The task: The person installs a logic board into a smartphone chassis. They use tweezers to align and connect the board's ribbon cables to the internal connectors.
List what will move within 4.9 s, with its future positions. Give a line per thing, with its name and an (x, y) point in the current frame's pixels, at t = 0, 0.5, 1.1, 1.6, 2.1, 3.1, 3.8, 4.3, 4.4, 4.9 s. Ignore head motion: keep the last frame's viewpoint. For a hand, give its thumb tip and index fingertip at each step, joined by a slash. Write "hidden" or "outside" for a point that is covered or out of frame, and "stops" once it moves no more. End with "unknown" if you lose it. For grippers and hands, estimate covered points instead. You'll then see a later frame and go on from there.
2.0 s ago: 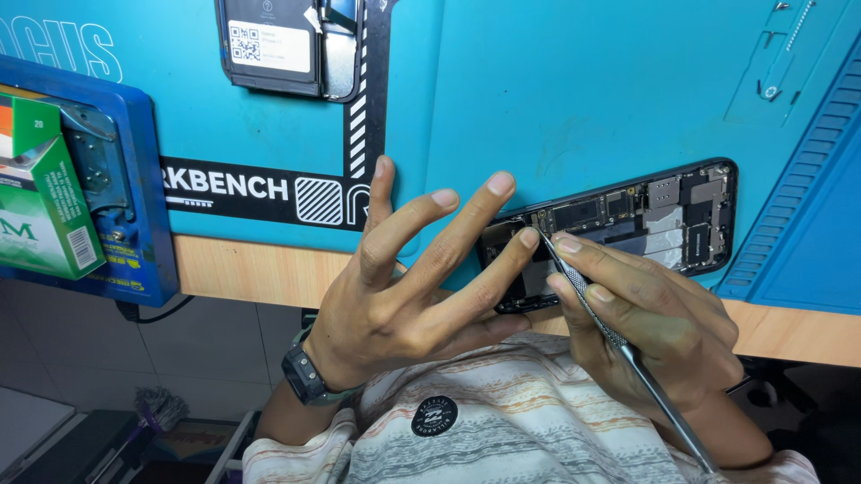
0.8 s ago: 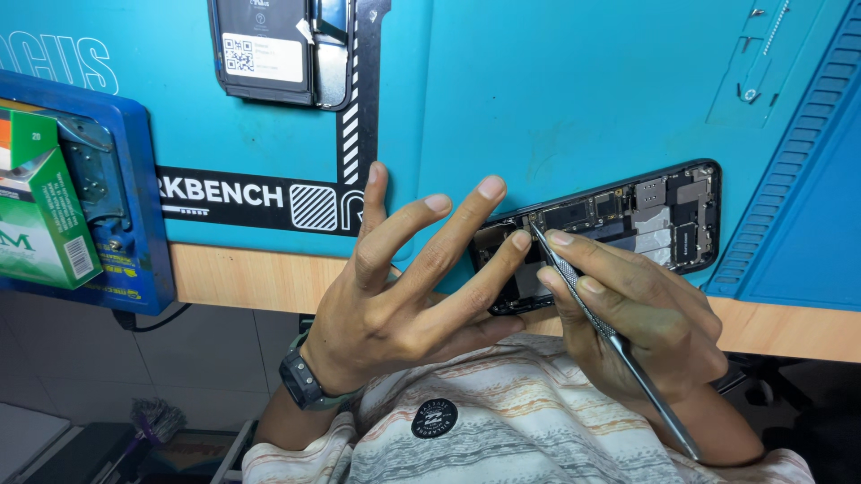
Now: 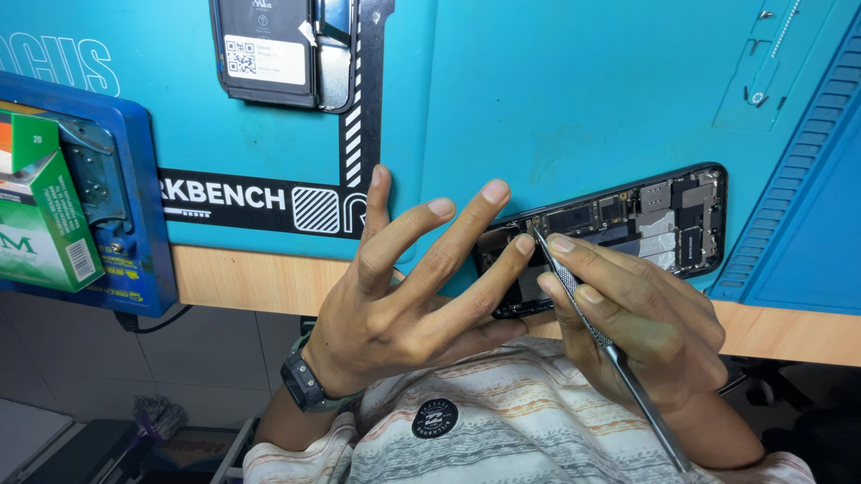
metal tweezers: (611, 350) (606, 352) (613, 347) (615, 348) (622, 343) (630, 342) (629, 339) (629, 344) (654, 352) (783, 373)
right hand: (547, 279)/(581, 288) (547, 278)/(577, 290) (548, 279)/(580, 283) (548, 280)/(579, 283) (551, 277)/(590, 283) (554, 277)/(597, 283) (557, 278)/(587, 270) (557, 285)/(599, 281) (580, 296)/(608, 279) (706, 332)/(801, 355)

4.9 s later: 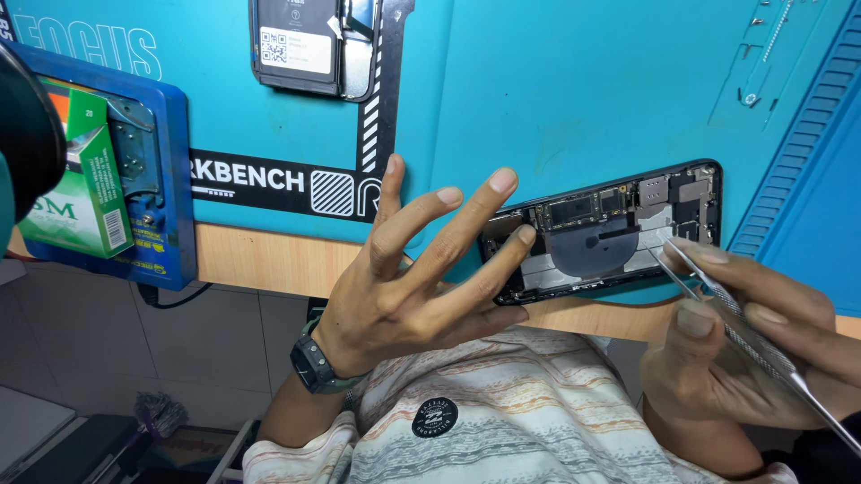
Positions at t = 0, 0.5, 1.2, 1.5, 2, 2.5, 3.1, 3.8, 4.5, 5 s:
metal tweezers: (767, 354) (843, 387) outside outside outside outside (846, 182) stops
small metal bracket: hidden hidden outside outside outside (757, 70) (603, 292) (556, 225) (521, 213) (517, 216)
left hand: (542, 319)/(526, 238) (563, 321)/(560, 229) (606, 293)/(640, 211) outside outside outside (580, 290)/(596, 227) (509, 245)/(533, 228) (497, 242)/(512, 227) (495, 237)/(508, 227)
right hand: (695, 315)/(782, 333) (808, 352)/(797, 325) (860, 231)/outside outside outside outside (598, 315)/(609, 297) (571, 248)/(576, 235) (533, 220)/(542, 231) (535, 209)/(529, 226)

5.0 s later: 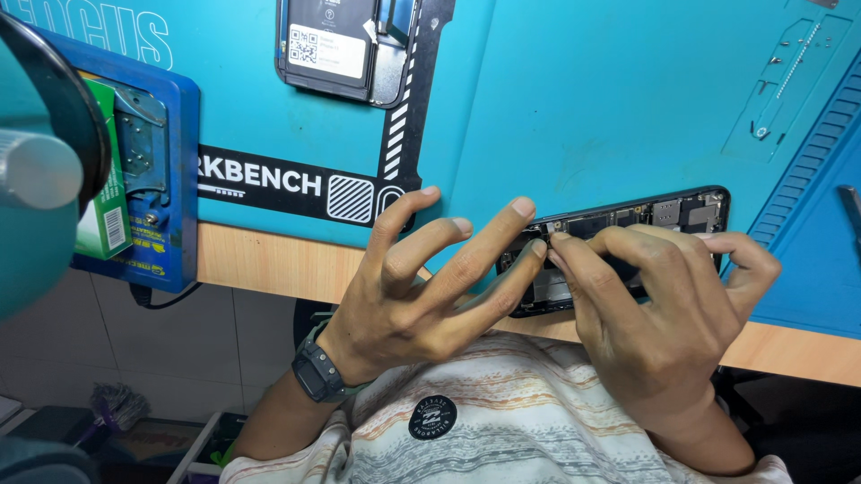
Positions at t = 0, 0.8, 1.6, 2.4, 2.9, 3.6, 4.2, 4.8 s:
left hand: (523, 254)/(540, 246) (520, 256)/(539, 244) (516, 253)/(536, 243) (526, 272)/(535, 244) (514, 257)/(533, 243) (519, 265)/(537, 244) (511, 252)/(536, 242) (507, 249)/(536, 243)
right hand: (562, 227)/(556, 244) (552, 251)/(567, 247) (553, 240)/(566, 246) (557, 249)/(557, 245) (556, 244)/(558, 249) (560, 227)/(557, 250) (565, 226)/(558, 241) (574, 229)/(559, 240)

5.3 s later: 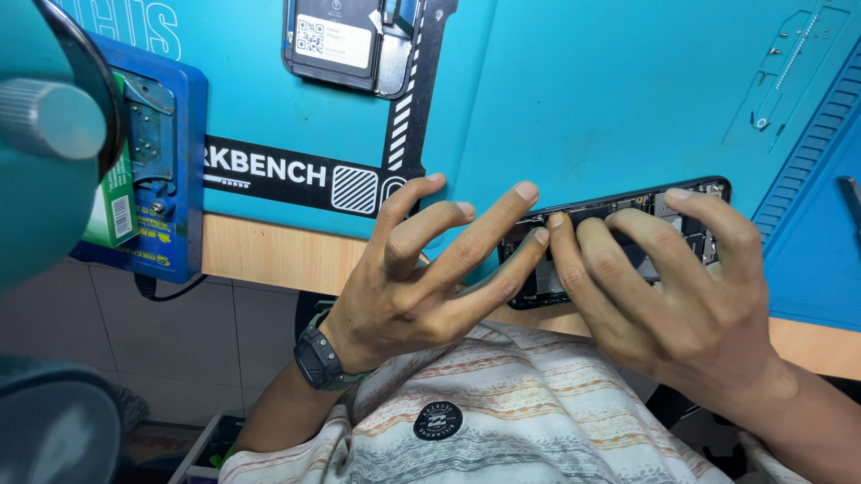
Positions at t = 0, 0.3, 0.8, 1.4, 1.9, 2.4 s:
left hand: (516, 238)/(545, 229) (505, 235)/(540, 231) (512, 235)/(547, 234) (522, 239)/(557, 244) (542, 248)/(547, 244) (546, 293)/(526, 268)
right hand: (574, 231)/(563, 220) (584, 245)/(561, 222) (594, 270)/(578, 262) (559, 297)/(580, 247) (613, 266)/(609, 244) (679, 293)/(711, 289)

